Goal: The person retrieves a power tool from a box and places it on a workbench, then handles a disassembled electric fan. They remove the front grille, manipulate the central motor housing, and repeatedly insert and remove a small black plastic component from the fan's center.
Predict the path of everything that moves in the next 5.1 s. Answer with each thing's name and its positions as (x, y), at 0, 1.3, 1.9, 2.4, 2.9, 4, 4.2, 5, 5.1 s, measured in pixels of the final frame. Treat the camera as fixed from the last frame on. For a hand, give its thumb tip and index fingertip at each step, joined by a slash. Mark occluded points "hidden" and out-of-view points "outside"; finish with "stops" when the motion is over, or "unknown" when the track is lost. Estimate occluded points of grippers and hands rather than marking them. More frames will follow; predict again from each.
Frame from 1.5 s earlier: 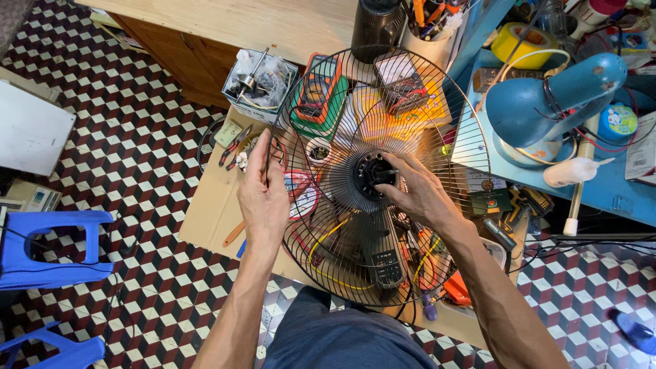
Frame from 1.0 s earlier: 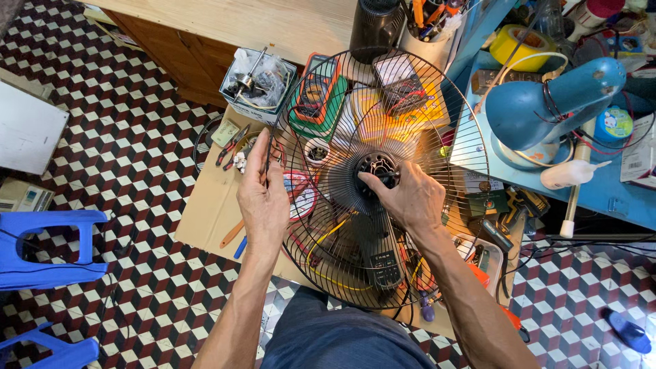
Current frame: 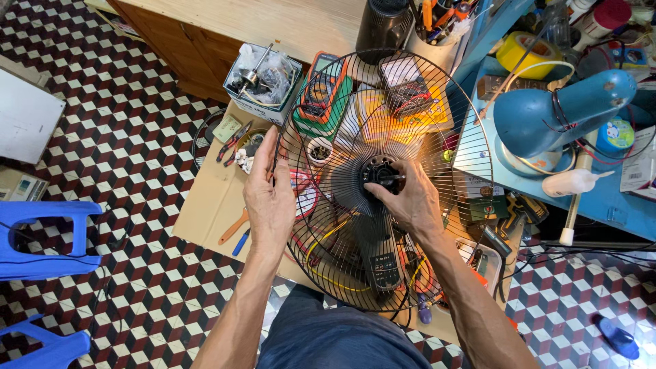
black plastic locking nut: (387, 179) (387, 179) (387, 181) (383, 180) (383, 178) (390, 180) (383, 176) (453, 181) (448, 185)
left hand: (281, 159)/(273, 127) (283, 160)/(271, 129) (289, 157)/(262, 121) (370, 206)/(370, 150) (365, 203)/(369, 149) (376, 206)/(371, 150) (376, 206)/(371, 149) (385, 189)/(382, 170) (383, 187)/(380, 170)
right hand: (368, 189)/(395, 168) (381, 196)/(387, 161) (365, 189)/(402, 183) (381, 196)/(386, 160) (369, 183)/(396, 168) (382, 195)/(390, 162) (369, 178)/(396, 180) (469, 172)/(447, 166) (469, 179)/(448, 177)

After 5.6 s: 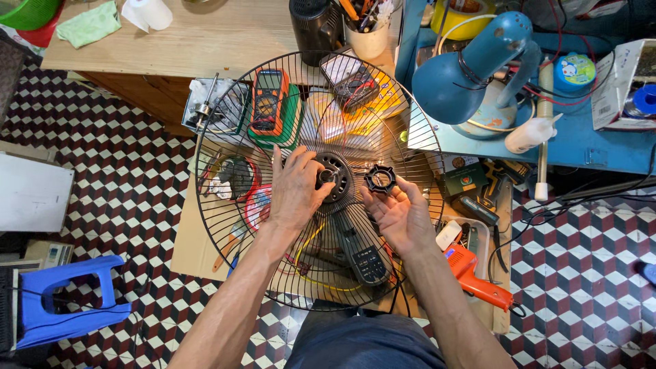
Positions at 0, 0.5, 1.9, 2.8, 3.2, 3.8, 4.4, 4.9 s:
black plastic locking nut: (380, 179) (359, 170) (340, 177) (364, 175) (367, 155) (368, 167) (329, 178) (327, 174)
black wire fan grille: (321, 179) (320, 180) (310, 169) (315, 169) (310, 166) stops
left hand: (331, 188)/(320, 171) (317, 167)/(307, 153) (242, 83)/(248, 69) (234, 89)/(243, 73) (233, 87)/(240, 70) (239, 81)/(247, 62) stops
right hand: (398, 177)/(383, 179) (353, 191)/(367, 170) (324, 190)/(348, 163) (349, 188)/(374, 161) (352, 169)/(379, 146) (355, 181)/(377, 157) (313, 194)/(332, 162) (308, 188)/(342, 155)

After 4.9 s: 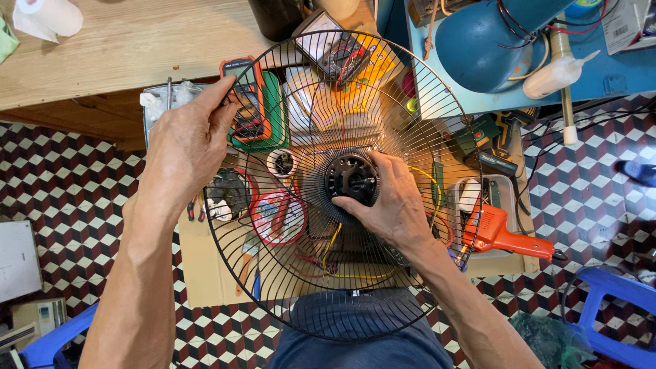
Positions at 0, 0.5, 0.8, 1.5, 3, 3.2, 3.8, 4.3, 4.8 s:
right hand: (341, 203)/(371, 156) (343, 200)/(364, 171) (337, 198)/(373, 170) (339, 195)/(373, 169) (338, 199)/(362, 167) (341, 203)/(357, 166) (335, 191)/(370, 174) (353, 206)/(355, 161) (348, 208)/(367, 155)

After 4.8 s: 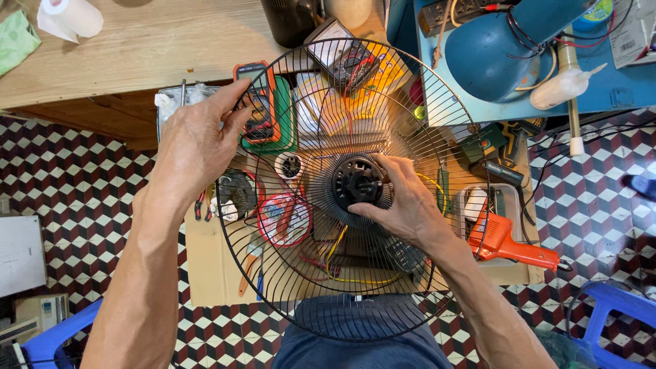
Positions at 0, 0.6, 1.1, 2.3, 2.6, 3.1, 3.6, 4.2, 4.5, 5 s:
left hand: (246, 113)/(244, 79) (328, 204)/(333, 158) (355, 218)/(349, 156) (355, 214)/(348, 154) (350, 213)/(348, 154) (355, 216)/(348, 154) stops
right hand: (354, 210)/(374, 159) (358, 207)/(363, 167) (353, 203)/(371, 176) (349, 198)/(376, 178) (355, 210)/(377, 168) (354, 202)/(372, 169) (370, 208)/(362, 166) (360, 208)/(365, 165) (371, 210)/(363, 165) (362, 206)/(367, 165)

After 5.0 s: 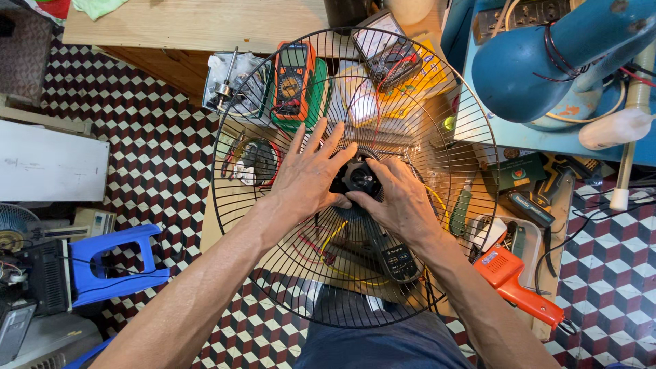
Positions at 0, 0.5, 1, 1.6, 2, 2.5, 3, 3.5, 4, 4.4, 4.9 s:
right hand: (353, 198)/(368, 160) (345, 195)/(376, 167) (357, 200)/(359, 157) (351, 198)/(361, 159) (341, 189)/(371, 171) (343, 173)/(375, 179) (345, 171)/(376, 179) (361, 199)/(391, 192) (360, 199)/(361, 162) (341, 184)/(372, 175) (355, 191)/(393, 200)

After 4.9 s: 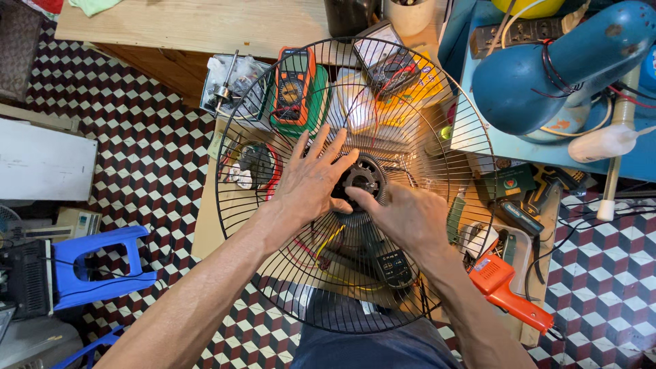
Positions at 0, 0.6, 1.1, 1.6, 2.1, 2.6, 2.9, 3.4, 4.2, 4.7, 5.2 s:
black plastic locking nut: (360, 183) (360, 184) (387, 187) (442, 187) (423, 197) (411, 208) (416, 219) (420, 238) (362, 365) outside outside
left hand: (347, 215)/(355, 151) (344, 213)/(356, 151) (347, 217)/(355, 151) (356, 201)/(360, 175) (357, 197)/(355, 178) (358, 198)/(355, 177) (361, 195)/(360, 174) (421, 273)/(421, 238) outside outside outside
right hand: (355, 197)/(391, 206) (348, 201)/(375, 178) (380, 208)/(398, 181) (466, 190)/(422, 188) (442, 202)/(420, 198) (416, 220)/(417, 195) (436, 222)/(415, 206) (445, 240)/(427, 230) outside/(399, 349) outside outside

